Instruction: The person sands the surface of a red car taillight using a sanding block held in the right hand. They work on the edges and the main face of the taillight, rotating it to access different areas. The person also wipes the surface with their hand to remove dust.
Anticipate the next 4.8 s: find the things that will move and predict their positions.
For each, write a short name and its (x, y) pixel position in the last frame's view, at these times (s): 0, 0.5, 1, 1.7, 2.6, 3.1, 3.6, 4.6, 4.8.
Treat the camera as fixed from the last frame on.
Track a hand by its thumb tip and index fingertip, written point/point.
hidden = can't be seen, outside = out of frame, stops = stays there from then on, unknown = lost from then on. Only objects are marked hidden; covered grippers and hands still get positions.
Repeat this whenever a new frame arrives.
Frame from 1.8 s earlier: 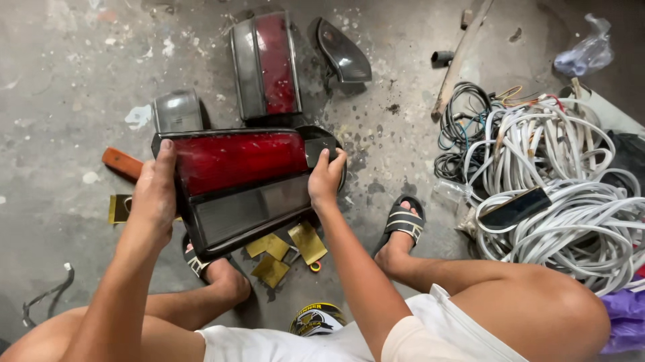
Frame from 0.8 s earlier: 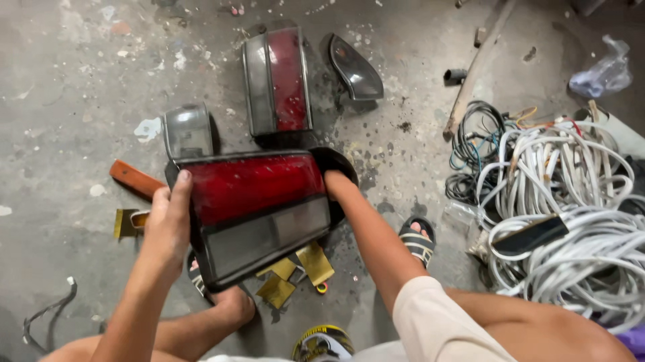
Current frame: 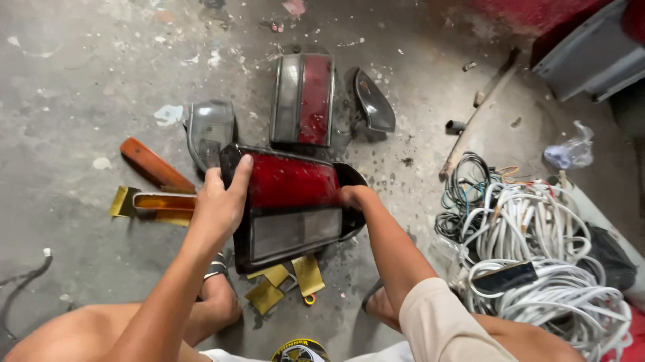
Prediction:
dark sandpaper piece: hidden hidden (283, 180) (264, 192) (236, 173) (230, 176) (237, 178) stops
left hand: (247, 157)/(232, 175) (247, 156)/(232, 175) (237, 154)/(231, 172) (249, 173)/(227, 141) (202, 165)/(212, 141) (204, 165)/(214, 142) (209, 168)/(220, 145) (203, 170)/(211, 148) (200, 169)/(209, 147)
right hand: (345, 212)/(345, 213) (344, 188)/(348, 190) (291, 178)/(275, 179) (293, 203)/(282, 181) (330, 176)/(333, 163) (323, 180)/(318, 158) (269, 196)/(294, 166) (331, 166)/(322, 168) (331, 167)/(320, 177)

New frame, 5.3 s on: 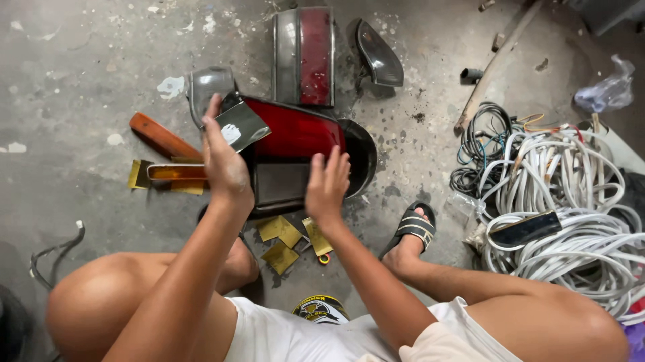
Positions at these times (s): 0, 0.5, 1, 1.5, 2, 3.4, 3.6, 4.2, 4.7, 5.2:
large red and clear taillight with black housing: (288, 154) (289, 160) (285, 153) (286, 158) (293, 148) (287, 198) (283, 202) (297, 196) stops
dark sandpaper piece: (242, 126) (239, 133) (229, 135) (232, 138) (308, 154) (318, 214) (309, 219) hidden hidden hidden
left hand: (200, 122)/(210, 98) (201, 122)/(221, 98) (195, 124)/(212, 100) (200, 122)/(216, 99) (295, 133)/(306, 99) (277, 192)/(233, 186) (266, 190)/(236, 192) (284, 213)/(249, 203) (288, 208)/(249, 196) (279, 213)/(246, 198)
right hand: (314, 156)/(337, 146) (242, 262)/(251, 195) (216, 269)/(236, 179) (336, 167)/(342, 148) (306, 153)/(311, 123) (320, 227)/(313, 209) (313, 232)/(304, 214) (308, 246)/(299, 229) (317, 238)/(309, 231) (318, 244)/(310, 241)

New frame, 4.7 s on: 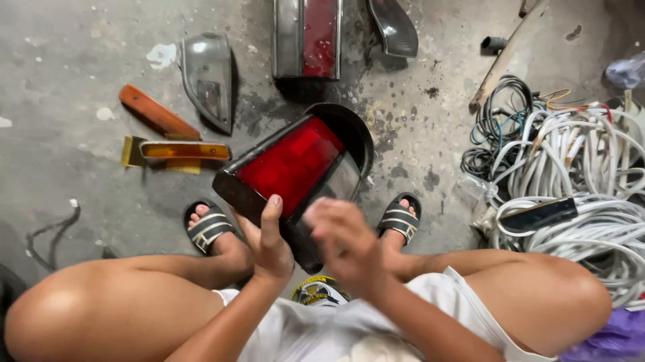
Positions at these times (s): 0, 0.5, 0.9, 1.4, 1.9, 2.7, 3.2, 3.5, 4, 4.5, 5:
left hand: (284, 195)/(242, 180) (273, 201)/(238, 182) (279, 205)/(246, 185) (273, 202)/(238, 183) (277, 203)/(251, 184) (271, 196)/(250, 183) (278, 198)/(255, 187) (273, 208)/(254, 191) (271, 208)/(243, 191) (291, 196)/(261, 186) (290, 187)/(257, 177)
right hand: (314, 231)/(306, 223) (316, 239)/(307, 234) (338, 207)/(329, 202) (329, 220)/(318, 211) (329, 222)/(318, 215) (307, 247)/(296, 243) (313, 244)/(304, 241) (335, 214)/(324, 212) (340, 206)/(330, 202) (349, 215)/(334, 212) (333, 216)/(327, 219)

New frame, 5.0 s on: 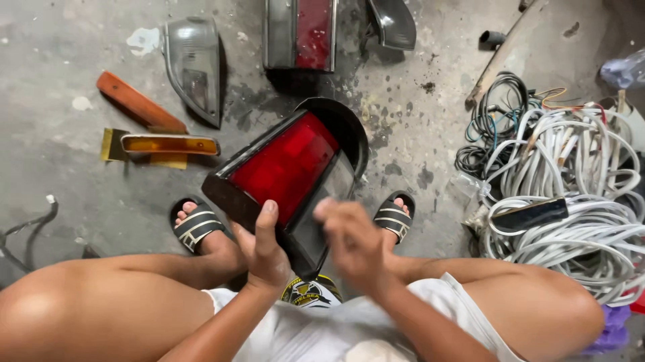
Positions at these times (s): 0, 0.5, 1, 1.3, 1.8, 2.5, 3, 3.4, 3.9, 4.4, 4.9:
dark sandpaper piece: hidden hidden hidden hidden (341, 228) (355, 228) (357, 229) (360, 221) hidden hidden hidden
left hand: (283, 192)/(247, 179) (264, 207)/(241, 188) (277, 196)/(244, 181) (280, 197)/(244, 181) (281, 189)/(242, 174) (325, 217)/(252, 168) (349, 253)/(242, 179) (281, 174)/(226, 143) (267, 168)/(235, 156) (268, 170)/(234, 159) (258, 177)/(234, 161)
right hand: (328, 223)/(321, 225) (319, 268)/(307, 261) (323, 273)/(305, 255) (339, 230)/(327, 222) (353, 223)/(339, 215) (365, 228)/(348, 218) (366, 226)/(348, 215) (359, 238)/(344, 223) (347, 257)/(331, 239) (343, 266)/(320, 240) (347, 214)/(332, 199)

